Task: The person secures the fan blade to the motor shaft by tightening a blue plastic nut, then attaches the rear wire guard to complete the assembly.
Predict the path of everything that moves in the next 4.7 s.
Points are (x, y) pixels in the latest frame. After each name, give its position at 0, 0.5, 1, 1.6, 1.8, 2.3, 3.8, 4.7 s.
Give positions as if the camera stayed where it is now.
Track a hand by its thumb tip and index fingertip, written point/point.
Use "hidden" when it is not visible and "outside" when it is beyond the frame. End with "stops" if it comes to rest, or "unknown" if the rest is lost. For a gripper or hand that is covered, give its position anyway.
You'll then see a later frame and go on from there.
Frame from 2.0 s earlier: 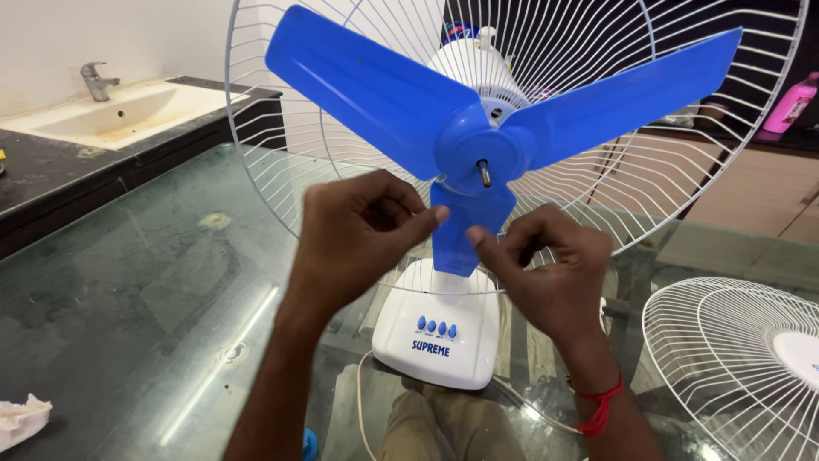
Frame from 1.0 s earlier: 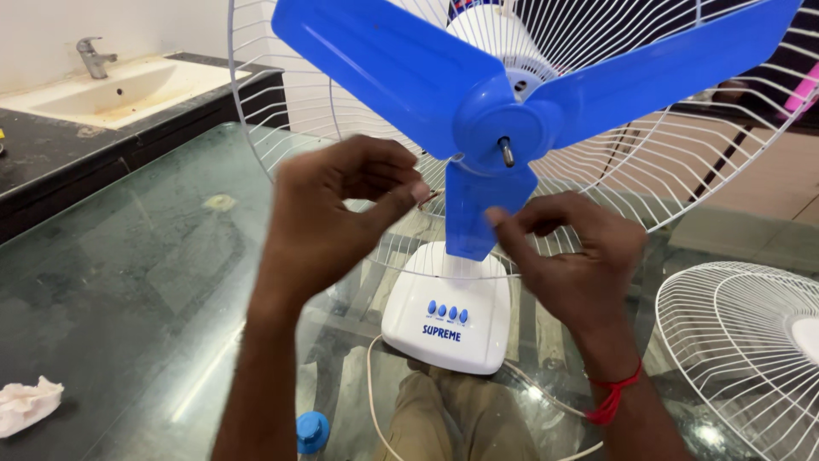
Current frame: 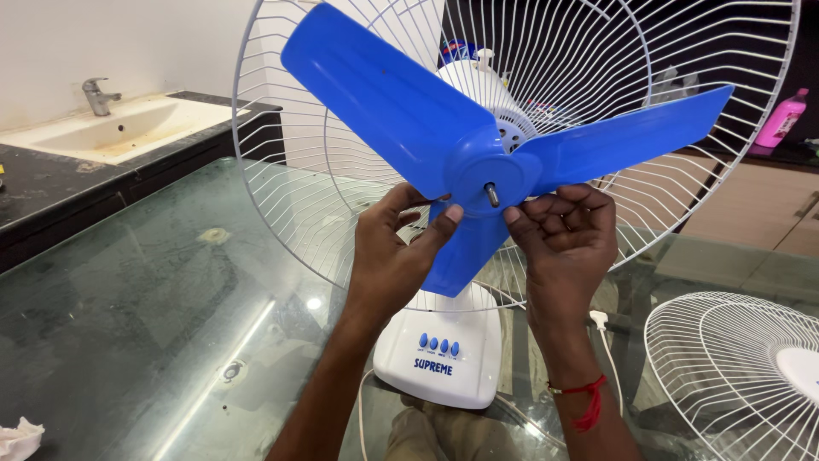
blue plastic nut: outside outside outside outside outside outside (322, 397) (455, 275)
left hand: (455, 210)/(448, 194) (445, 190)/(434, 181) (452, 197)/(433, 175) (398, 209)/(391, 183) (323, 195)/(316, 184) (279, 372)/(268, 352) (307, 349)/(299, 353) (397, 280)/(385, 285)
right hand: (513, 212)/(558, 189) (498, 211)/(529, 188) (479, 214)/(499, 190) (443, 278)/(452, 273) (389, 310)/(397, 308) (328, 409)/(330, 382) (340, 423)/(317, 408) (465, 304)/(455, 271)

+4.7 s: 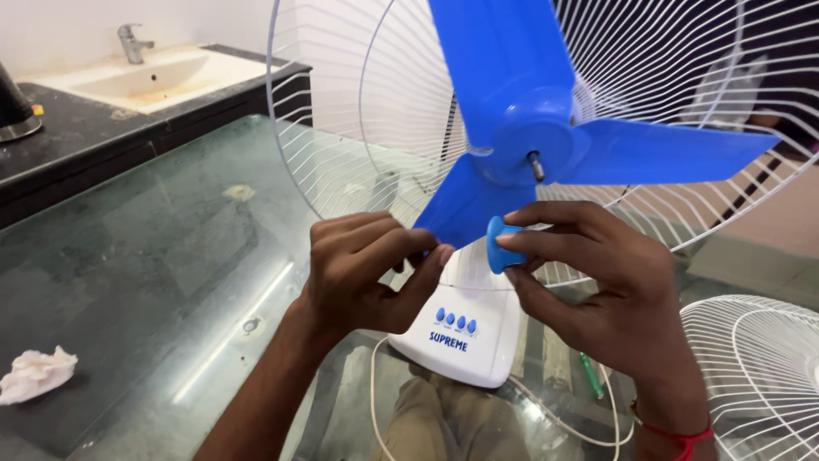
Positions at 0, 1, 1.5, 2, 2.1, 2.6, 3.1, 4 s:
blue plastic nut: (505, 245) (563, 186) (599, 184) (577, 182) (572, 180) (554, 177) stops
left hand: (443, 246)/(431, 250) (513, 212)/(532, 165) (513, 218)/(524, 131) (512, 225)/(525, 145) (511, 224)/(525, 148) (506, 225)/(519, 151) (507, 234)/(520, 155) (512, 211)/(518, 168)
right hand: (513, 276)/(506, 241) (545, 210)/(581, 171) (586, 203)/(617, 169) (563, 204)/(600, 170) (556, 204)/(593, 170) (533, 211)/(571, 170) (535, 209)/(561, 175) (532, 205)/(588, 156)

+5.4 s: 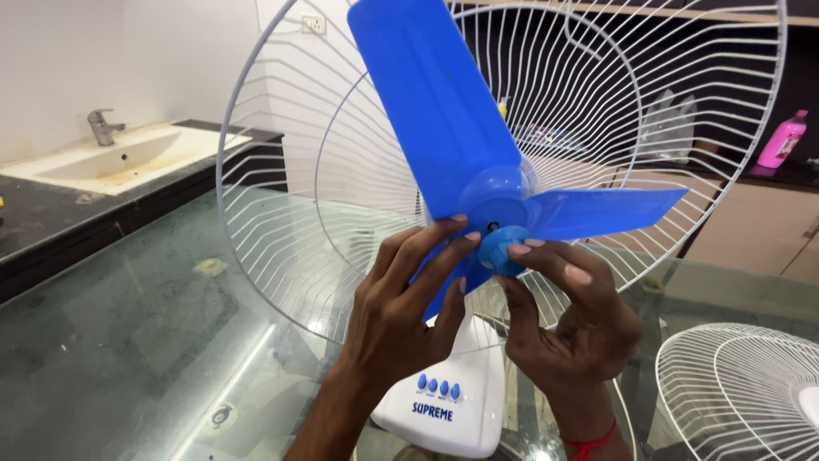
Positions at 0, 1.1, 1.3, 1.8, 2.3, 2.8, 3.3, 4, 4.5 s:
left hand: (458, 282)/(473, 237) (450, 282)/(476, 241) (460, 286)/(480, 241) (467, 293)/(488, 251) (464, 292)/(478, 252) (471, 295)/(495, 257) (469, 293)/(484, 254) (476, 301)/(486, 249) (485, 305)/(493, 244)
right hand: (502, 273)/(564, 248) (492, 274)/(588, 251) (500, 275)/(586, 253) (497, 283)/(597, 256) (498, 278)/(581, 247) (496, 274)/(562, 248) (505, 275)/(559, 250) (519, 289)/(535, 244) (532, 284)/(539, 243)

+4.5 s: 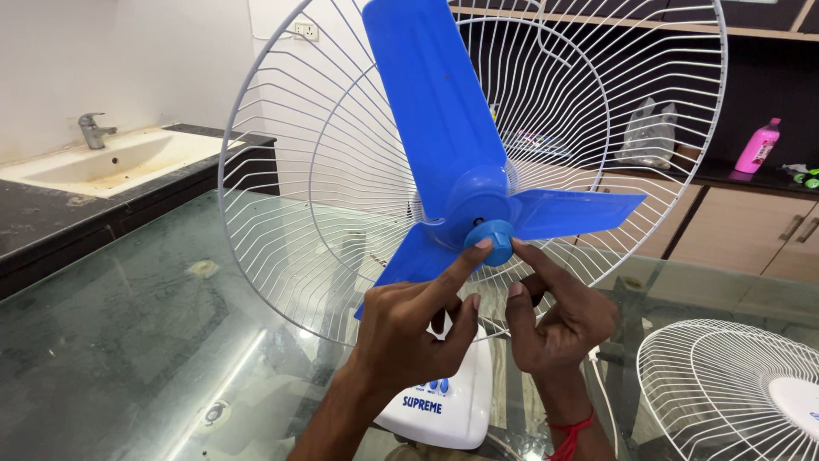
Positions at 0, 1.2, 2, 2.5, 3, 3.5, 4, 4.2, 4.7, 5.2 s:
left hand: (476, 299)/(482, 239) (478, 296)/(483, 232) (473, 296)/(480, 232) (459, 282)/(467, 243) (466, 292)/(478, 236) (473, 294)/(481, 235) (462, 284)/(473, 247) (476, 296)/(483, 234) (461, 284)/(470, 238) (463, 292)/(473, 244)
right hand: (520, 278)/(526, 238) (536, 271)/(531, 244) (533, 272)/(527, 241) (526, 277)/(526, 233) (532, 273)/(524, 241) (533, 271)/(521, 244) (526, 276)/(525, 232) (535, 267)/(524, 241) (536, 269)/(530, 231) (522, 276)/(517, 237)

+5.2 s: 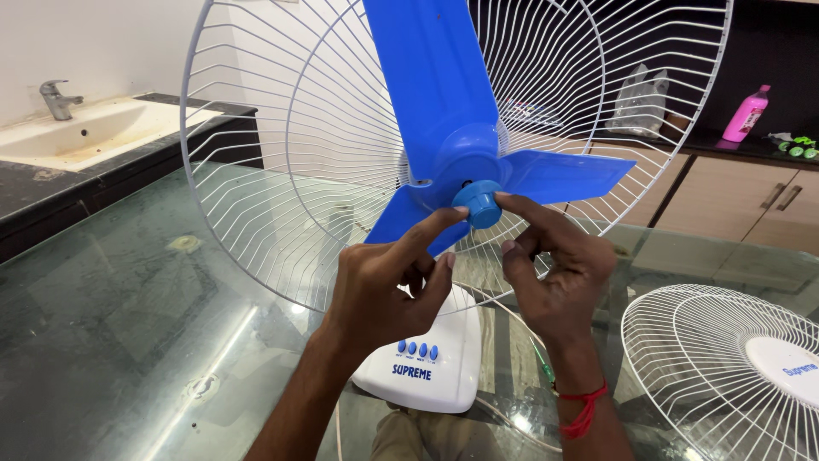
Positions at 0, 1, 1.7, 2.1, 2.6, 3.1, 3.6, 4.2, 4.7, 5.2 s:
left hand: (450, 260)/(460, 208) (460, 262)/(463, 191) (459, 263)/(467, 195) (445, 256)/(460, 211) (454, 263)/(466, 200) (462, 271)/(467, 191) (456, 258)/(458, 193) (450, 252)/(458, 204) (453, 253)/(456, 199) (464, 262)/(467, 194)

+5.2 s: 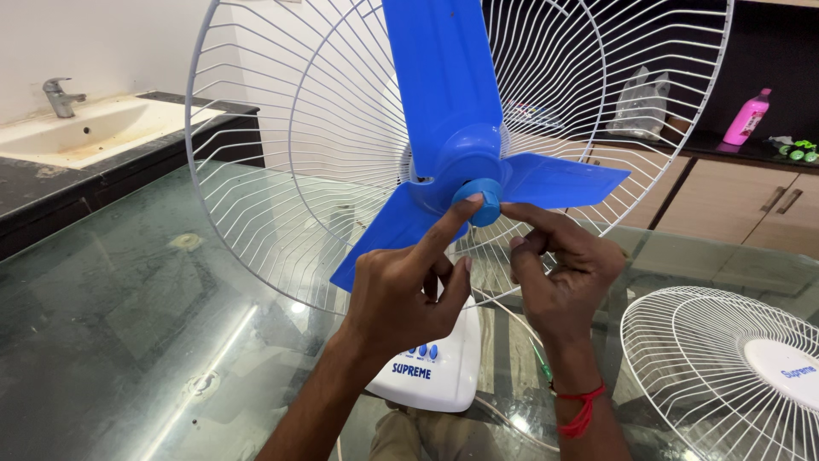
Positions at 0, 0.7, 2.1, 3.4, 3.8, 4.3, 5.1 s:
left hand: (467, 263)/(470, 196) (466, 262)/(469, 195) (456, 255)/(464, 220) (466, 262)/(472, 196) (451, 248)/(460, 210) (460, 263)/(466, 193) (455, 271)/(462, 196)
right hand: (523, 235)/(511, 207) (523, 235)/(512, 205) (507, 242)/(502, 199) (521, 236)/(509, 203) (505, 242)/(501, 196) (510, 238)/(505, 196) (492, 255)/(494, 196)

